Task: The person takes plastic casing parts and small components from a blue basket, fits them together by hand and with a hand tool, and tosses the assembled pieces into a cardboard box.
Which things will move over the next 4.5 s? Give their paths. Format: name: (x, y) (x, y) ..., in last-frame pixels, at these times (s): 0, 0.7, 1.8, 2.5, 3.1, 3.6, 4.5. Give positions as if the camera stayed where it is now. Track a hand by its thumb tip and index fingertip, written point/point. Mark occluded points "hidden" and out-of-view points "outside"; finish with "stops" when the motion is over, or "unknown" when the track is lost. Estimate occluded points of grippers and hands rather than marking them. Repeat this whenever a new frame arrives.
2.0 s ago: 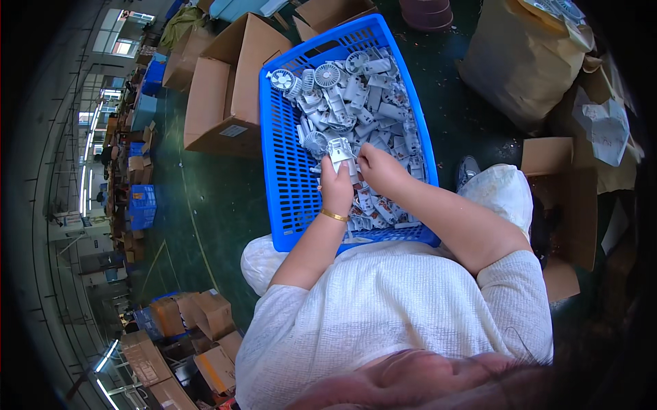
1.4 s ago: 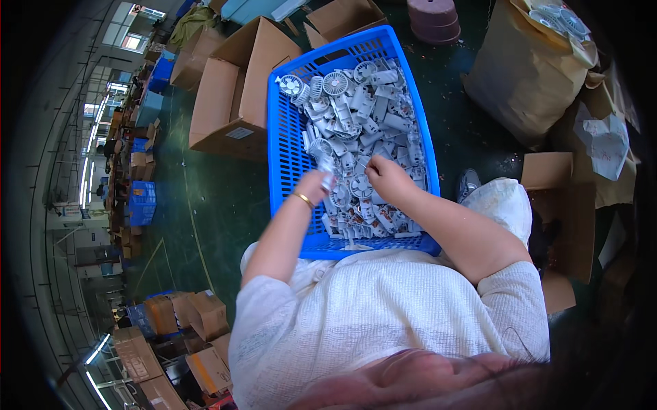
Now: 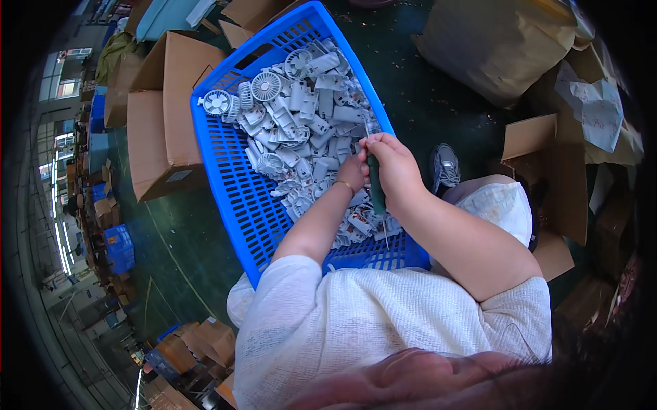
green-handled screwdriver: (376, 184) (362, 180) hidden hidden hidden hidden (377, 225)
white plastic casing: hidden (314, 208) (303, 209) (303, 212) (302, 208) (174, 173) hidden
left hand: (368, 170)/(365, 157) (333, 218)/(308, 195) (312, 215)/(304, 203) (310, 219)/(297, 206) (311, 217)/(299, 202) (172, 185)/(181, 170) (372, 162)/(368, 170)
right hand: (369, 142)/(362, 146) (353, 142)/(348, 144) (327, 210)/(330, 207) (327, 216)/(328, 212) (323, 207)/(326, 204) (331, 203)/(333, 199) (364, 178)/(357, 183)

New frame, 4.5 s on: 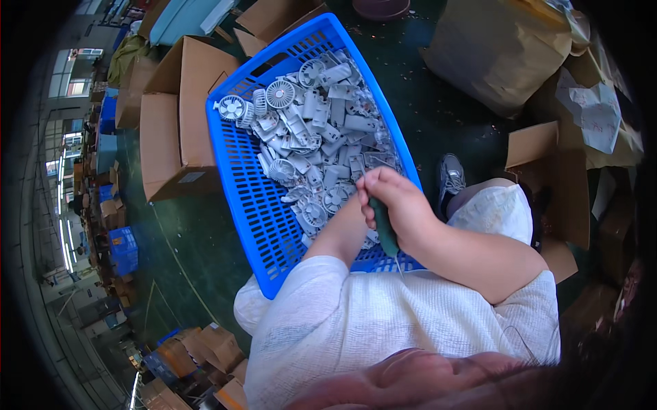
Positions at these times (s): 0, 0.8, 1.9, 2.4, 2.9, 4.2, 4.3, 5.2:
green-handled screwdriver: (383, 225) (364, 203) hidden hidden hidden (386, 175) (386, 183) hidden
white plastic casing: hidden (341, 188) (314, 204) (312, 203) (296, 209) hidden hidden hidden
left hand: (375, 171)/(372, 179) (341, 187)/(345, 184) (319, 216)/(309, 204) (318, 213)/(313, 205) (309, 215)/(282, 201) (359, 185)/(351, 170) (364, 180)/(351, 161) (331, 213)/(315, 193)
right hand: (369, 181)/(363, 186) (352, 175)/(348, 179) (337, 213)/(339, 209) (332, 205)/(334, 201) (336, 205)/(338, 202) (382, 128)/(375, 132) (380, 139)/(374, 143) (340, 185)/(339, 188)

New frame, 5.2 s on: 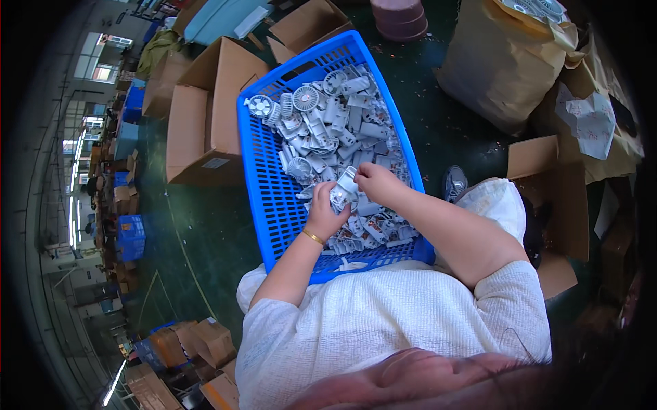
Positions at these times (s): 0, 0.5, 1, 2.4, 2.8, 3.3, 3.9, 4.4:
white plastic casing: (344, 189) (323, 201) (328, 202) (332, 201) (331, 198) (303, 189) hidden hidden
left hand: (347, 205)/(335, 183) (331, 205)/(312, 183) (313, 192)/(326, 190) (318, 197)/(332, 193) (315, 193)/(327, 186) (311, 191)/(293, 180) (261, 145)/(261, 144) (395, 196)/(387, 177)
right hand: (357, 178)/(357, 181) (347, 209)/(346, 212) (351, 199)/(353, 198) (351, 201)/(354, 201) (348, 195)/(350, 198) (355, 190)/(359, 190) (357, 154)/(356, 161) (399, 121)/(393, 124)

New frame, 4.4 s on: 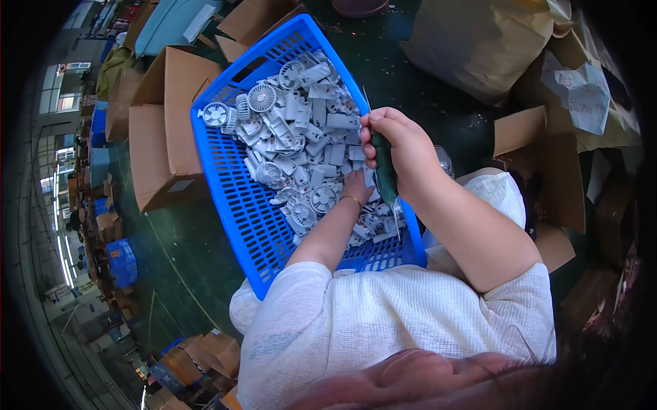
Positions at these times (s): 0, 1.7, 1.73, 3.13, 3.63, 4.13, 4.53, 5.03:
green-handled screwdriver: (384, 169) hidden hidden hidden hidden hidden (367, 175) (380, 181)
white plastic casing: hidden (307, 208) (308, 207) (305, 205) (290, 189) (187, 173) hidden hidden
left hand: (377, 185)/(367, 166) (290, 208)/(307, 203) (290, 208)/(307, 203) (289, 207)/(305, 200) (295, 200)/(289, 189) (183, 183)/(197, 168) (326, 177)/(325, 170) (384, 189)/(378, 174)
right hand: (373, 118)/(366, 123) (327, 208)/(331, 206) (327, 208)/(331, 205) (323, 205)/(327, 205) (329, 194)/(333, 191) (336, 182)/(338, 179) (355, 130)/(351, 137) (369, 142)/(364, 146)

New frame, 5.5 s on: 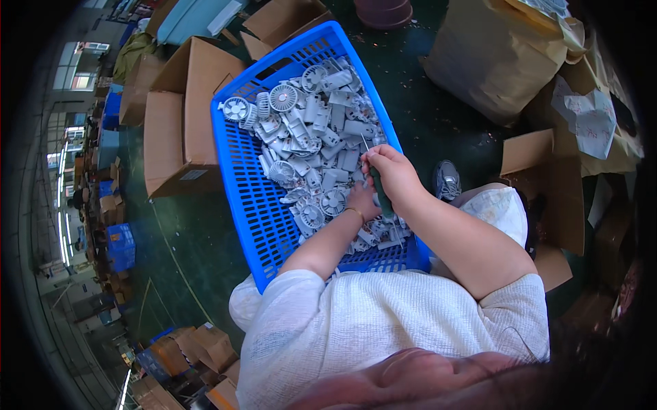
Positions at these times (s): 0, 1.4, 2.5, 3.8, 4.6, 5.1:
left hand: (381, 205)/(370, 182) (310, 213)/(314, 201) (301, 218)/(313, 206) (303, 219)/(310, 203) (294, 195)/(300, 194) (299, 158)/(297, 161)
right hand: (368, 155)/(364, 161) (337, 212)/(338, 209) (336, 214)/(338, 212) (335, 214)/(337, 212) (344, 201)/(347, 200) (345, 182)/(347, 189)

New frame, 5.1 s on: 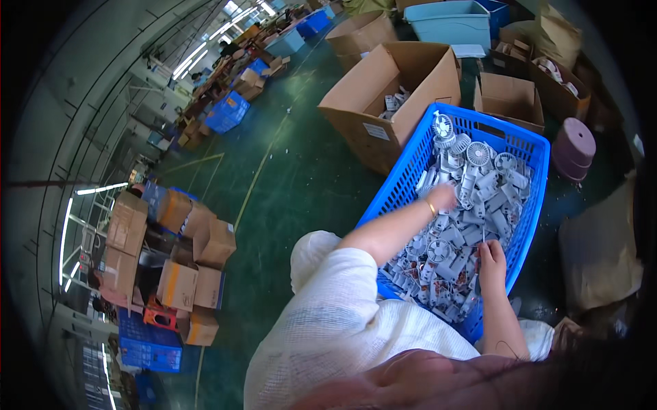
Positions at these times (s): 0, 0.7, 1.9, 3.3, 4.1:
green-handled screwdriver: (480, 264) (469, 285) (471, 272) (470, 276) (462, 289)
left hand: (442, 198)/(438, 198) (462, 289)/(468, 283) (451, 259)/(452, 256) (429, 229)/(432, 216) (452, 299)/(459, 297)
right hand: (475, 242)/(472, 247) (477, 254)/(473, 260) (472, 244)/(469, 249) (470, 249)/(467, 254) (462, 261)/(457, 266)

